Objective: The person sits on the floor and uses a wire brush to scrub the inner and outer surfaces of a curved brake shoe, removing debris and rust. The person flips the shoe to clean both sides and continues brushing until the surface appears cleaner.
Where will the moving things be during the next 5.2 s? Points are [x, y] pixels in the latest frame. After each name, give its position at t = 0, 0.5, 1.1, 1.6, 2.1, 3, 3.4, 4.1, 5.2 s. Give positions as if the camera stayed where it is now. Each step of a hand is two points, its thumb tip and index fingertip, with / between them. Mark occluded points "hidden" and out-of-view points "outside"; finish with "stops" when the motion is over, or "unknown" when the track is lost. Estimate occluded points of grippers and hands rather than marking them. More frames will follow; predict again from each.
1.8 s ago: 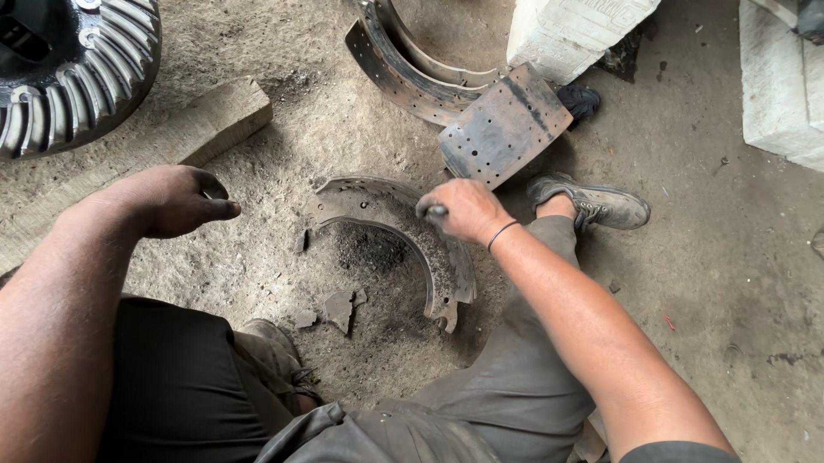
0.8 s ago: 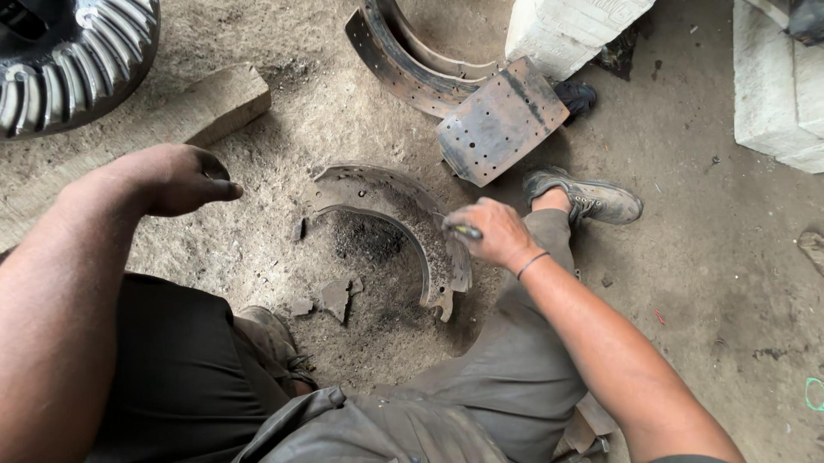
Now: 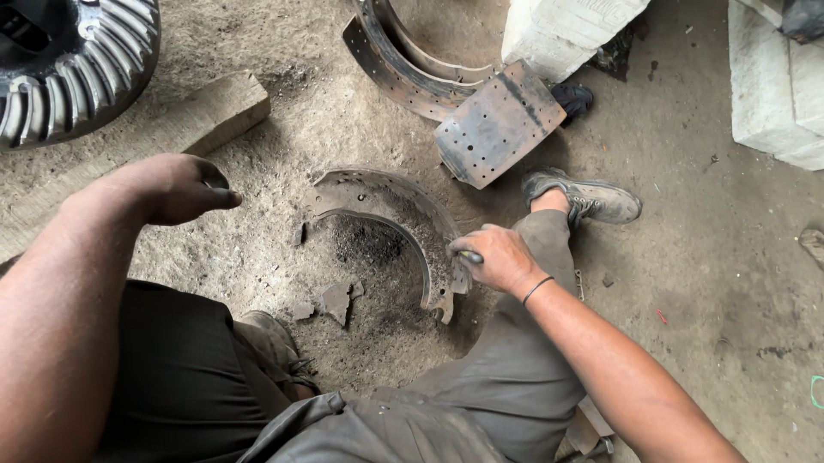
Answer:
scraper knife with yellow and gray handle: [463, 255] [465, 241] [453, 224] [449, 214] [452, 214] [451, 227] [456, 245] [464, 237] [474, 274]
right hand: [460, 254]/[452, 251] [458, 246]/[451, 235] [449, 232]/[442, 227] [450, 228]/[439, 225] [453, 237]/[444, 231] [456, 248]/[450, 243] [460, 259]/[450, 259] [461, 253]/[455, 251] [472, 285]/[462, 276]

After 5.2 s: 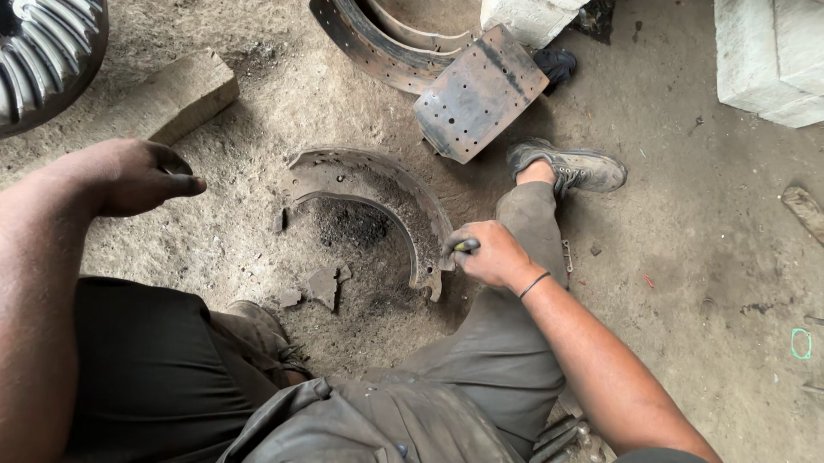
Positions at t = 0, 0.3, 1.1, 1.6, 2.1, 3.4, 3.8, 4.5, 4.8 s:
scraper knife with yellow and gray handle: [458, 246] [466, 248] [460, 249] [457, 255] [458, 273] [433, 297] [435, 302] [415, 290] [455, 277]
right hand: [457, 257]/[447, 249] [461, 259]/[452, 253] [457, 256]/[449, 250] [461, 262]/[450, 257] [464, 276]/[450, 270] [436, 292]/[436, 289] [434, 301]/[439, 293] [422, 294]/[428, 281] [451, 280]/[445, 273]

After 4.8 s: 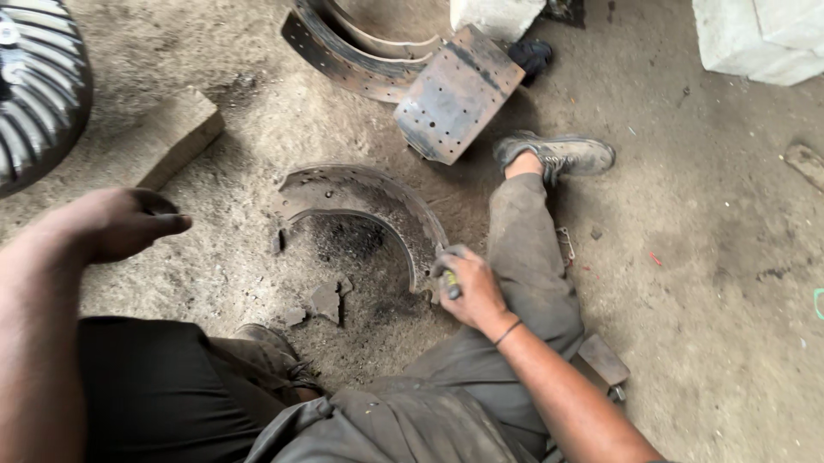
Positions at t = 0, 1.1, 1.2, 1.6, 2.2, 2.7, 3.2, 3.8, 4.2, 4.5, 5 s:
scraper knife with yellow and gray handle: [448, 277] [319, 155] [327, 156] [358, 163] [383, 154] [363, 173] [338, 169] [351, 163] [367, 157] [367, 171] [360, 179]
left hand: [189, 224]/[172, 221] [199, 225]/[187, 216] [199, 222]/[186, 214] [201, 224]/[187, 213] [199, 223]/[189, 217] [199, 225]/[188, 220] [202, 225]/[191, 221] [202, 230]/[194, 222] stops
right hand: [445, 280]/[438, 274] [309, 167]/[310, 167] [320, 167]/[321, 168] [344, 173]/[347, 171] [367, 165]/[371, 164] [352, 181]/[354, 175] [334, 184]/[334, 180] [340, 175]/[336, 174] [353, 167]/[355, 163] [354, 181]/[351, 176] [359, 187]/[357, 177]

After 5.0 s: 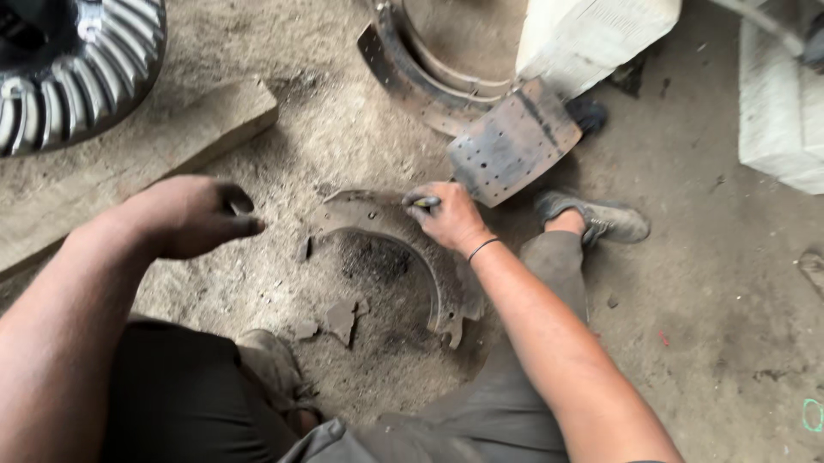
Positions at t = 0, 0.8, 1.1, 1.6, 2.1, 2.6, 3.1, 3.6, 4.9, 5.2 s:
scraper knife with yellow and gray handle: [420, 202] [430, 202] [424, 206] [433, 207] [440, 205] [431, 191] [424, 198] [461, 245] [462, 277] [443, 293]
left hand: [266, 224]/[249, 206] [265, 223]/[251, 208] [265, 225]/[249, 209] [264, 223]/[249, 206] [259, 218]/[244, 203] [259, 219]/[241, 202] [257, 219]/[243, 206] [259, 217]/[244, 207] [259, 210]/[239, 195] [254, 207]/[234, 194]
right hand: [417, 210]/[416, 199] [418, 208]/[415, 201] [418, 213]/[415, 207] [422, 206]/[422, 206] [427, 211]/[423, 205] [423, 204]/[415, 199] [417, 205]/[415, 199] [447, 244]/[446, 235] [449, 272]/[451, 263] [421, 305]/[431, 288]

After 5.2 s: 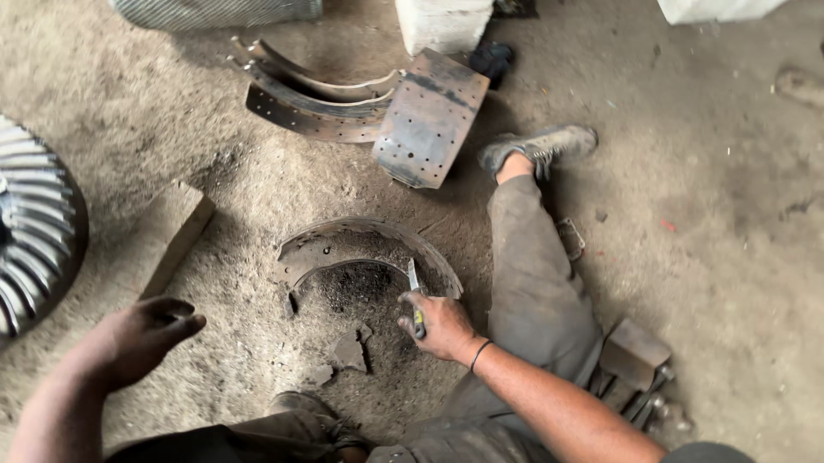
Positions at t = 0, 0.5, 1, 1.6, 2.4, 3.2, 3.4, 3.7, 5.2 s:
scraper knife with yellow and gray handle: [416, 298] [408, 322] [414, 318] [339, 277] [356, 280] [371, 283] [350, 269] [370, 266] [401, 296]
left hand: [202, 321]/[189, 314] [297, 340]/[281, 326] [436, 336]/[436, 333] [343, 289]/[327, 293] [353, 297]/[341, 292] [359, 293]/[361, 283] [345, 285]/[344, 277] [360, 277]/[356, 267] [384, 304]/[388, 296]
right hand: [400, 320]/[405, 299] [400, 377]/[400, 317] [442, 358]/[420, 327] [434, 359]/[418, 340] [428, 363]/[414, 346] [429, 368]/[420, 358] [431, 369]/[423, 361] stops

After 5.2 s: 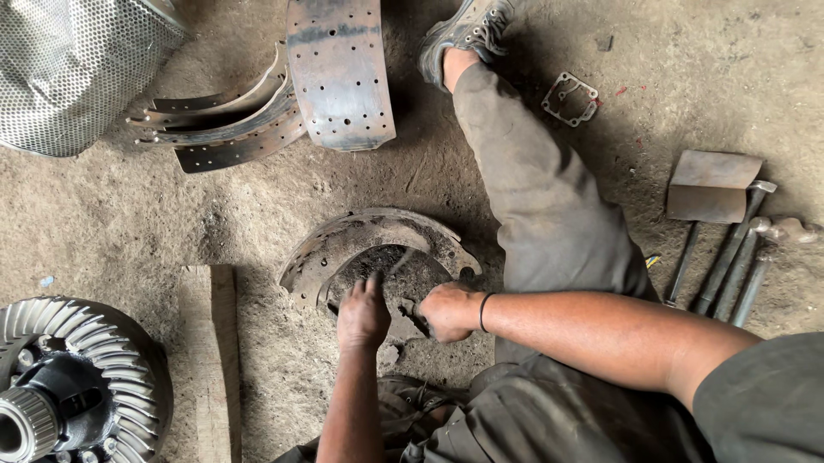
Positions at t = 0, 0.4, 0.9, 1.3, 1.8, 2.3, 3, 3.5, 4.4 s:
curved rusty brake shoe: [376, 229] [376, 229] [376, 229] [376, 229] [376, 229] [376, 229] [376, 229] [376, 229] [365, 243]
scraper knife with yellow and gray handle: [391, 270] [396, 255] [390, 266] [419, 273] [419, 271] [380, 287] [375, 233] [387, 232] [398, 302]
left hand: [375, 289]/[381, 275] [377, 282]/[380, 253] [374, 288]/[384, 266] [394, 292]/[404, 276] [403, 276]/[394, 274] [394, 297]/[392, 295] [399, 315]/[400, 317] [418, 337]/[409, 340] [412, 338]/[402, 342]
right hand: [454, 328]/[445, 315] [447, 332]/[443, 327] [452, 331]/[449, 321] [449, 335]/[453, 326] [460, 331]/[467, 327] [438, 332]/[444, 323] [407, 253]/[412, 248] [410, 248]/[416, 234] [440, 309]/[431, 301]

